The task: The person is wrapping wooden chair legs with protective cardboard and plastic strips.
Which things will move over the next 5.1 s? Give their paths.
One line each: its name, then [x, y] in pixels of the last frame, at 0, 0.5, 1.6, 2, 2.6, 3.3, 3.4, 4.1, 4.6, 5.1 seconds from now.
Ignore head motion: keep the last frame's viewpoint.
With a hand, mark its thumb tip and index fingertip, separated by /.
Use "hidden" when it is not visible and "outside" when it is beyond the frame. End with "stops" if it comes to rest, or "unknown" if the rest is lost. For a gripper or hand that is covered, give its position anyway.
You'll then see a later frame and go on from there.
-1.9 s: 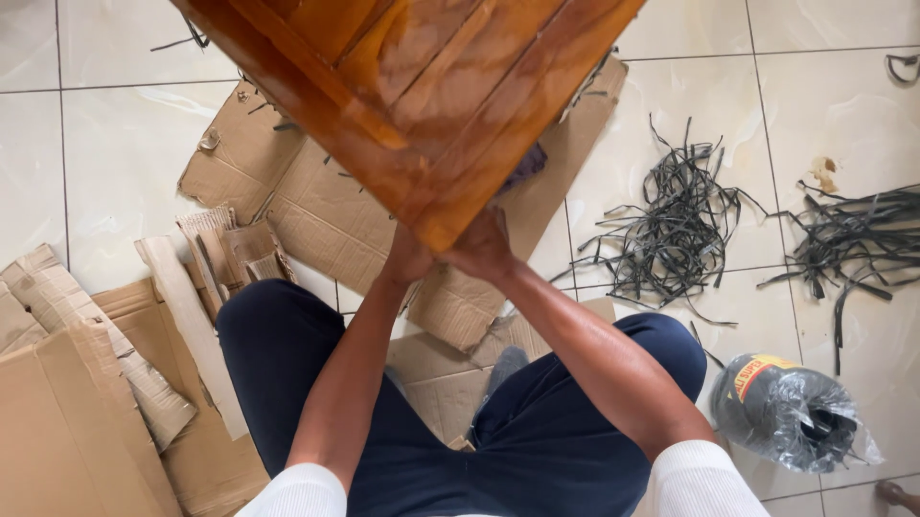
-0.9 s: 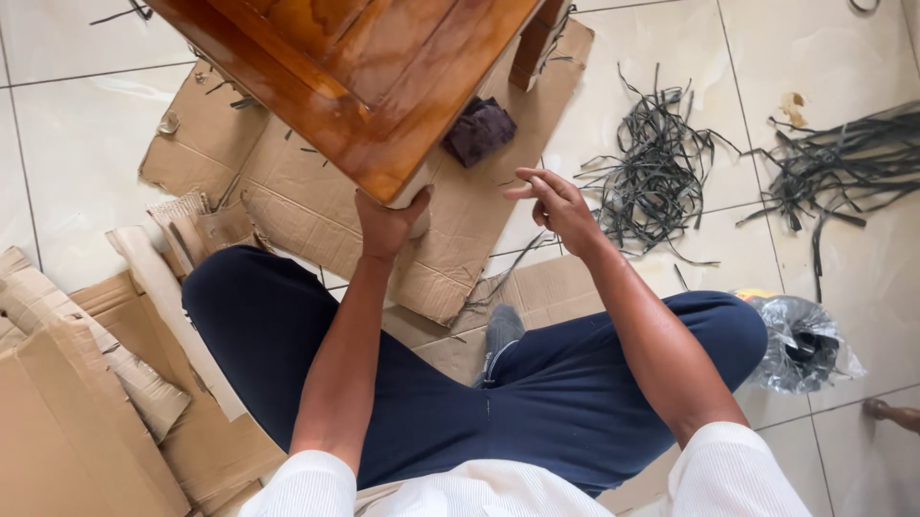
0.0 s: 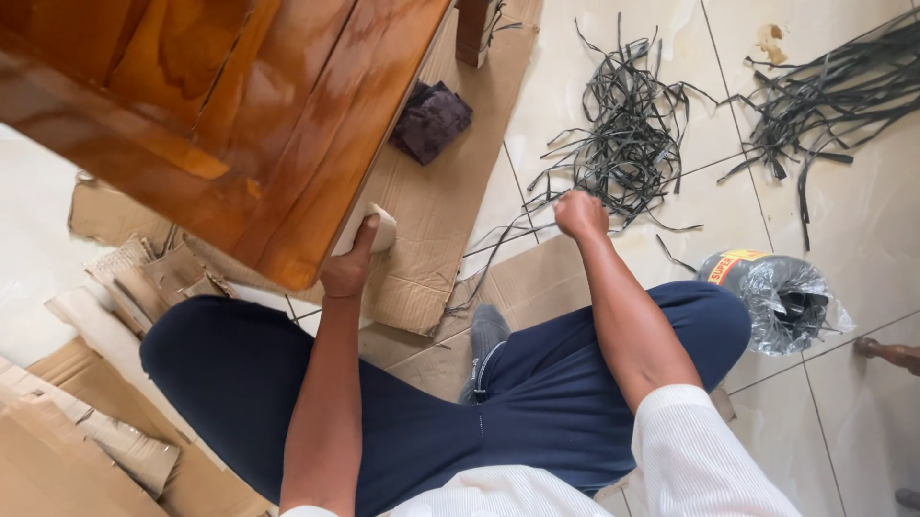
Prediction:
black plastic strip: [517, 224] [535, 202] [423, 295] hidden hidden [280, 242] [276, 248] [343, 264] [332, 285] [309, 306]
left hand: [378, 220]/[348, 205] [380, 218]/[350, 204] [376, 233]/[358, 215] [374, 243]/[335, 205] [375, 274]/[328, 199] [268, 253]/[289, 233] [269, 254]/[290, 238] [294, 291]/[294, 279] [315, 294]/[317, 289] [314, 308]/[314, 299]
right hand: [552, 210]/[557, 207] [591, 165]/[596, 154] [406, 211]/[398, 195] [344, 270]/[345, 230] [343, 275]/[341, 210] [314, 283]/[325, 220] [305, 296]/[321, 219] [339, 293]/[341, 262] [333, 352]/[329, 347] [322, 297]/[330, 286]

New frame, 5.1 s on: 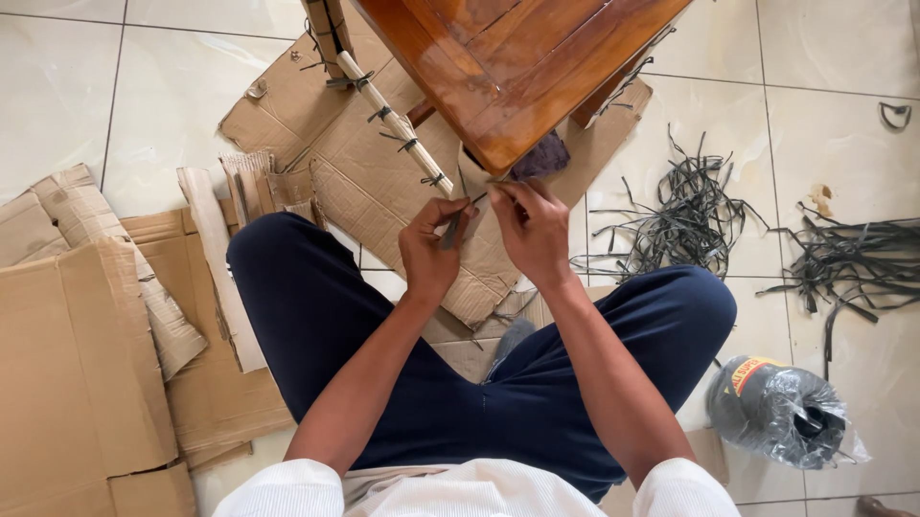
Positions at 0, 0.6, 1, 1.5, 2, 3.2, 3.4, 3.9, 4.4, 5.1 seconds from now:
black plastic strip: [471, 203] [479, 218] [485, 197] [476, 182] [474, 194] [469, 175] [471, 177] [478, 189] [481, 174] [486, 180]
left hand: [468, 210]/[468, 204] [470, 215]/[474, 206] [470, 216]/[470, 201] [464, 195]/[467, 188] [471, 197]/[472, 192] [463, 188]/[486, 186] [473, 212]/[482, 189] [469, 200]/[458, 201] [455, 179]/[449, 182] [457, 196]/[450, 206]
right hand: [497, 189]/[499, 188] [474, 188]/[478, 199] [488, 190]/[482, 199] [487, 198]/[482, 184] [481, 206]/[483, 187] [485, 193]/[485, 190] [487, 191]/[488, 194] [490, 190]/[495, 183] [517, 173]/[514, 165] [514, 201]/[512, 193]

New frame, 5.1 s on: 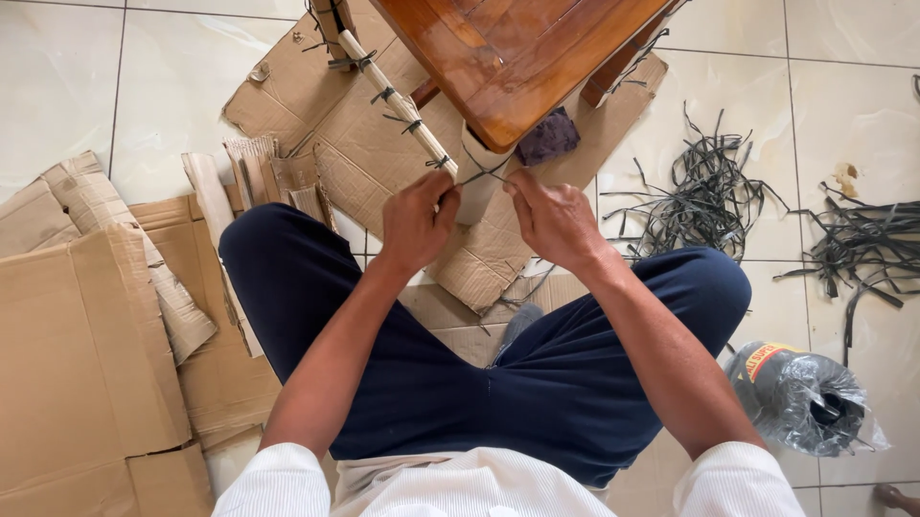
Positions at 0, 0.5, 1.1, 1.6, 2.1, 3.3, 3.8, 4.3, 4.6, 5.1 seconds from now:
black plastic strip: [484, 171] [486, 163] [479, 165] [482, 161] [482, 161] [474, 150] [479, 160] stops
left hand: [454, 188]/[447, 198] [447, 172]/[444, 185] [474, 194]/[467, 199] [473, 176]/[473, 172] [470, 169]/[473, 156] [472, 168]/[471, 158] [466, 163]/[465, 151] [470, 174]/[471, 158] [475, 170]/[475, 163] [467, 149]/[465, 151]
right hand: [514, 192]/[511, 184] [512, 178]/[509, 181] [484, 183]/[477, 163] [484, 178]/[483, 168] [489, 175]/[492, 169] [487, 170]/[485, 158] [484, 180]/[485, 167] [484, 177]/[483, 166] [485, 177]/[484, 168] [493, 176]/[498, 173]

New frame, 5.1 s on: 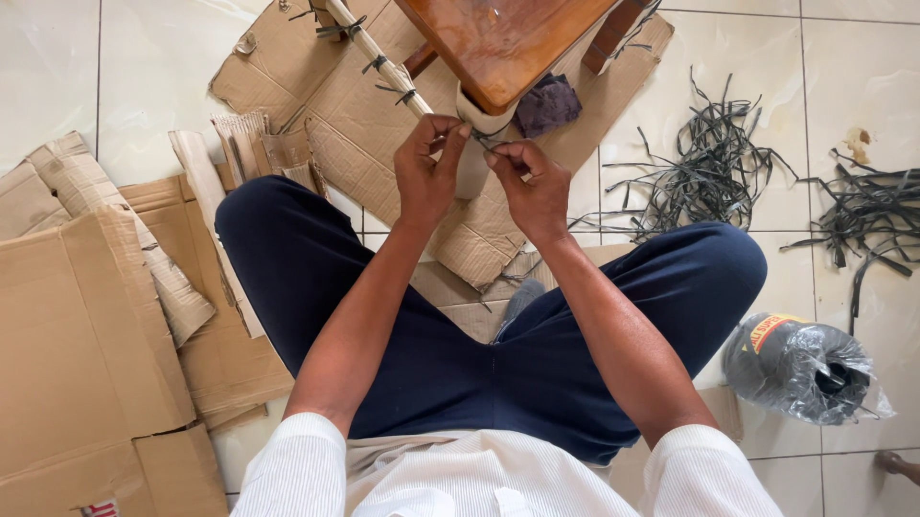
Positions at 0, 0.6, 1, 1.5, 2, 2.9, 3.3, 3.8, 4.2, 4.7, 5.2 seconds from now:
black plastic strip: hidden hidden hidden hidden [559, 237] [557, 237] [557, 210] [538, 194] [556, 152] [508, 150] [456, 147]
left hand: [464, 127]/[461, 130] [472, 136]/[464, 141] [487, 160]/[474, 166] [512, 200]/[497, 207] [542, 225]/[537, 217] [538, 226]/[535, 220] [549, 208]/[545, 216] [532, 193]/[532, 192] [482, 209]/[479, 208] [445, 129]/[440, 91] [449, 149]/[448, 151]
right hand: [492, 156]/[497, 152] [499, 174]/[500, 171] [492, 184]/[492, 178] [517, 199]/[519, 197] [570, 230]/[567, 230] [577, 219]/[574, 220] [570, 195]/[574, 190] [550, 206]/[547, 208] [560, 153]/[559, 157] [509, 130]/[500, 115] [514, 139]/[514, 140]

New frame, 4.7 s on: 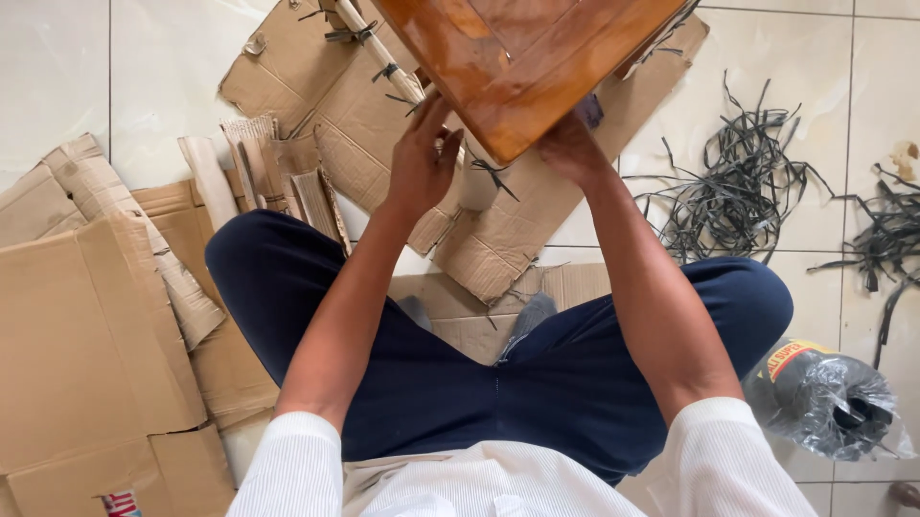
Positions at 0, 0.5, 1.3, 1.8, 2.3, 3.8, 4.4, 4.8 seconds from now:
black plastic strip: [523, 149] [467, 146] [489, 199] [490, 193] [490, 192] [482, 179] [487, 183] [480, 173]
left hand: [454, 131]/[450, 89] [458, 151]/[457, 151] [484, 190]/[483, 190] [488, 191]/[487, 194] [492, 197]/[492, 193] [474, 170]/[480, 181] [472, 175]/[478, 182] [466, 176]/[480, 183]
right hand: [525, 125]/[516, 108] [530, 138]/[530, 138] [509, 198]/[510, 204] [495, 212]/[493, 212] [516, 201]/[510, 192] [487, 197]/[486, 190] [495, 187]/[501, 182] [491, 188]/[490, 179]

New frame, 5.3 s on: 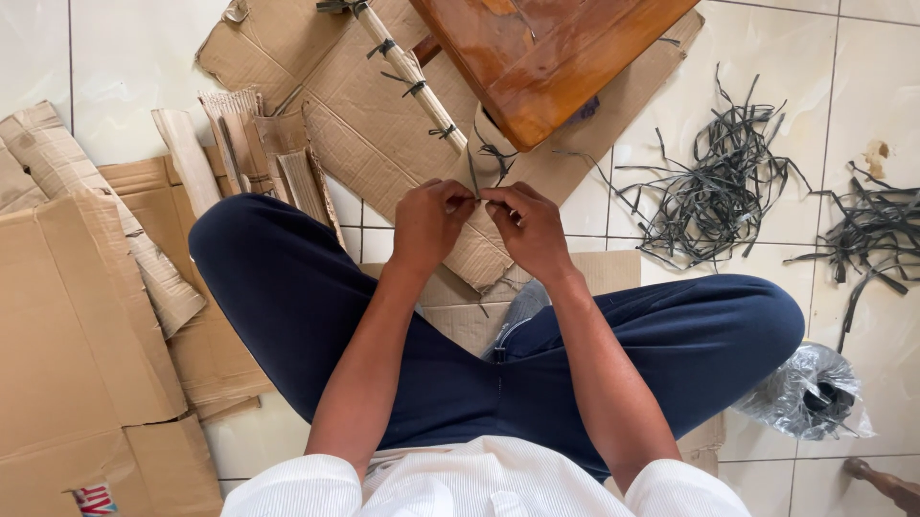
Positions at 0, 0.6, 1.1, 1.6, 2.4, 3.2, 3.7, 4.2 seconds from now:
black plastic strip: [477, 191] [473, 191] [485, 175] [485, 171] [477, 178] [480, 179] [487, 173] [484, 171]
left hand: [472, 202]/[468, 195] [469, 203]/[465, 202] [448, 184]/[443, 180] [439, 163]/[433, 162] [454, 216]/[458, 207] [476, 175]/[477, 182] stops
right hand: [491, 206]/[482, 191] [485, 209]/[479, 196] [518, 182]/[520, 178] [520, 181]/[523, 180] [481, 198]/[477, 182] [484, 199]/[483, 188] stops

